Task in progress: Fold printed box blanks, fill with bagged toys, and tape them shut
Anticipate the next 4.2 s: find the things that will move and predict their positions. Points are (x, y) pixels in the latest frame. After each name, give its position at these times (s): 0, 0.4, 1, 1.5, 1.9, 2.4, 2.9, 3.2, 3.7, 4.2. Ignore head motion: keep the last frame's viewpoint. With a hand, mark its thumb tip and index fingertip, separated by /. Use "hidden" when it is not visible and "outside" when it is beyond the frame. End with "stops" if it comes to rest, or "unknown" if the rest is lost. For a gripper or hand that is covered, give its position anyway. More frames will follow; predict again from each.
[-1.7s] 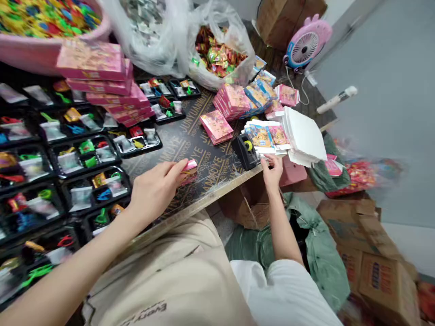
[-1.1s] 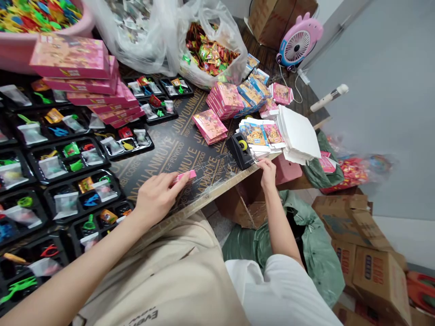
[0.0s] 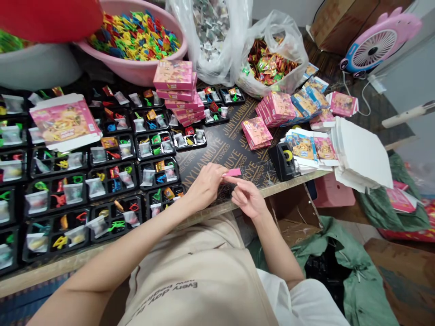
pink printed box: (230, 175) (231, 175) (221, 173) (254, 128) (253, 124) (254, 113) stops
pink printed box: (65, 122) (65, 122) (65, 122) (65, 122) (65, 122) (62, 119) (59, 114) (57, 110) (206, 181) (213, 176)
left hand: (221, 178)/(231, 174) (227, 177)/(229, 177) (220, 175)/(202, 155) (208, 176)/(198, 158) (192, 167)/(189, 153) (81, 119)/(40, 121) unknown
right hand: (235, 184)/(224, 180) (238, 175)/(226, 188) (215, 190)/(231, 156) (249, 138)/(261, 116) (253, 145)/(245, 125) (234, 142)/(239, 114) (221, 176)/(219, 157) (218, 179)/(215, 160) (206, 179)/(223, 176) (220, 180)/(219, 174)

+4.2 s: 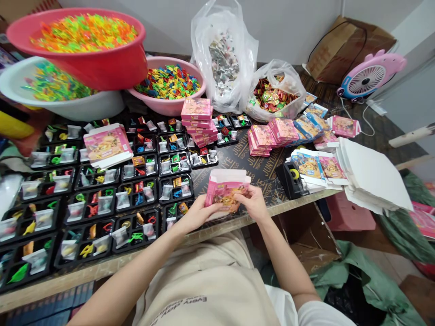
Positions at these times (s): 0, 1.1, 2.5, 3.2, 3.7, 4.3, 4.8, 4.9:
pink printed box: (227, 192) (224, 194) (238, 195) (239, 193) (234, 191) (228, 207) (188, 206) (175, 204)
left hand: (227, 206)/(227, 202) (220, 193)/(219, 190) (224, 196)/(234, 192) (225, 197)/(236, 193) (232, 189)/(232, 187) (241, 220)/(235, 183) (196, 225)/(196, 179) (182, 222)/(179, 175)
right hand: (232, 196)/(231, 190) (237, 192)/(234, 189) (304, 196)/(304, 200) (244, 203)/(235, 196) (242, 199)/(246, 192) (242, 195)/(233, 182) (202, 167)/(204, 146) (204, 170)/(204, 148)

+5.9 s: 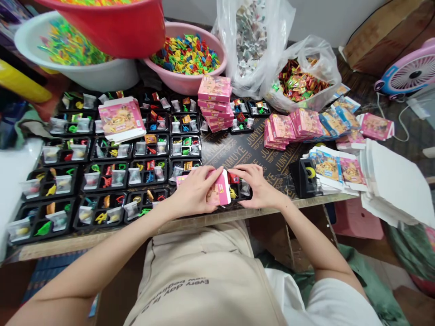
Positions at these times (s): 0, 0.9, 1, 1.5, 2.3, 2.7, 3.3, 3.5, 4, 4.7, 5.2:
pink printed box: (209, 188) (228, 192) (234, 189) (233, 195) (232, 198) (234, 197) (250, 186) (250, 187) (248, 185) (252, 184) (256, 166)
left hand: (214, 202)/(224, 169) (240, 200)/(246, 171) (234, 185)/(244, 176) (226, 186)/(226, 183) (231, 192)/(230, 191) (227, 197)/(229, 200) (240, 187)/(252, 181) (238, 188)/(251, 186) (241, 186)/(249, 186) (243, 187)/(252, 186) (245, 181)/(250, 175)
right hand: (239, 200)/(226, 171) (257, 167)/(242, 166) (258, 166)/(245, 169) (252, 180)/(249, 176) (244, 188)/(243, 186) (245, 191)/(244, 190) (317, 192)/(317, 191) (315, 191)/(316, 191) (316, 199)/(316, 202) (256, 190)/(246, 189) (264, 175)/(262, 168)

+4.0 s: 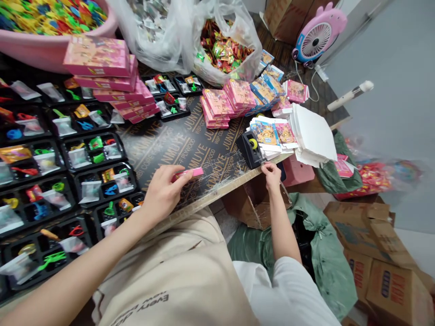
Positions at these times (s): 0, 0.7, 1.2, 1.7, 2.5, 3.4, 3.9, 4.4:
pink printed box: (191, 175) (192, 174) (192, 152) (219, 103) hidden hidden hidden hidden
small stack of pink boxes: (98, 60) (98, 60) (98, 60) (107, 59) (218, 92) (223, 96) stops
left hand: (183, 179)/(193, 176) (183, 180)/(192, 175) (181, 173)/(184, 165) (111, 61)/(71, 43) (181, 125)/(176, 112) (140, 183)/(144, 174) (162, 196)/(166, 187) (164, 196)/(160, 163)
right hand: (264, 166)/(265, 169) (196, 179)/(187, 181) (204, 159)/(203, 152) (215, 107)/(222, 94) (225, 86)/(228, 82) unknown

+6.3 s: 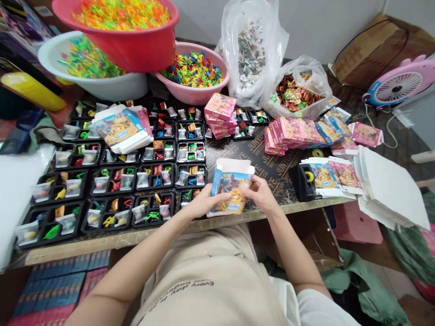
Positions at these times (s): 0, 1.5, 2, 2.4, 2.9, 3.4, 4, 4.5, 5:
black tray of toys: (244, 132) (244, 132) (244, 132) (244, 132) (244, 132) (244, 132) (244, 132) (242, 133) (250, 149)
blue printed box: (230, 189) (241, 195) (247, 191) (252, 191) (251, 191) (256, 190) (245, 182) (235, 185) (233, 176)
black tape dispenser: (304, 181) (304, 181) (297, 184) (282, 182) stops
left hand: (232, 196)/(234, 190) (229, 201)/(232, 199) (237, 191)/(253, 187) (241, 190)/(258, 189) (243, 191)/(258, 188) (245, 193)/(256, 190) (238, 187)/(248, 190) (245, 203)/(250, 177) (235, 189)/(245, 162)
right hand: (239, 191)/(236, 177) (253, 205)/(257, 195) (294, 196)/(307, 189) (292, 197)/(290, 199) (296, 205)/(295, 209) (261, 200)/(252, 192) (254, 152)/(256, 135) (244, 144)/(236, 124) (255, 159)/(247, 136)

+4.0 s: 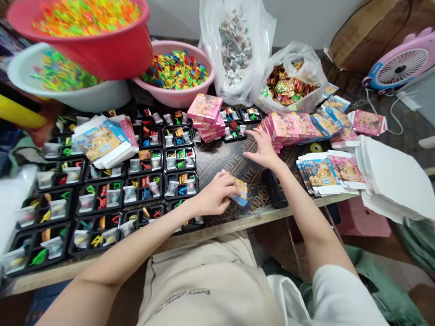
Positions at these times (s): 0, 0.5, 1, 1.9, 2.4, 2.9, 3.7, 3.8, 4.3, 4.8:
black tray of toys: (235, 132) (235, 134) (242, 150) (249, 196) (241, 188) (239, 192) hidden hidden hidden hidden
blue printed box: (236, 189) (229, 190) (223, 183) (221, 197) (216, 196) (227, 201) (227, 207) (228, 210) (228, 211) (243, 209)
left hand: (228, 196)/(239, 198) (240, 208)/(245, 181) (227, 197)/(235, 168) (229, 211)/(238, 181) (230, 206)/(229, 174) (236, 211)/(241, 178) (220, 202)/(219, 193) (219, 203)/(220, 201) (224, 205)/(222, 206) (235, 210)/(239, 207)
right hand: (246, 155)/(246, 136) (237, 145)/(227, 125) (248, 161)/(238, 137) (245, 207)/(230, 177) (243, 187)/(242, 178) (256, 176)/(245, 175) (240, 195)/(237, 189) (241, 195)/(238, 194) (238, 200)/(238, 198) (261, 208)/(260, 200)

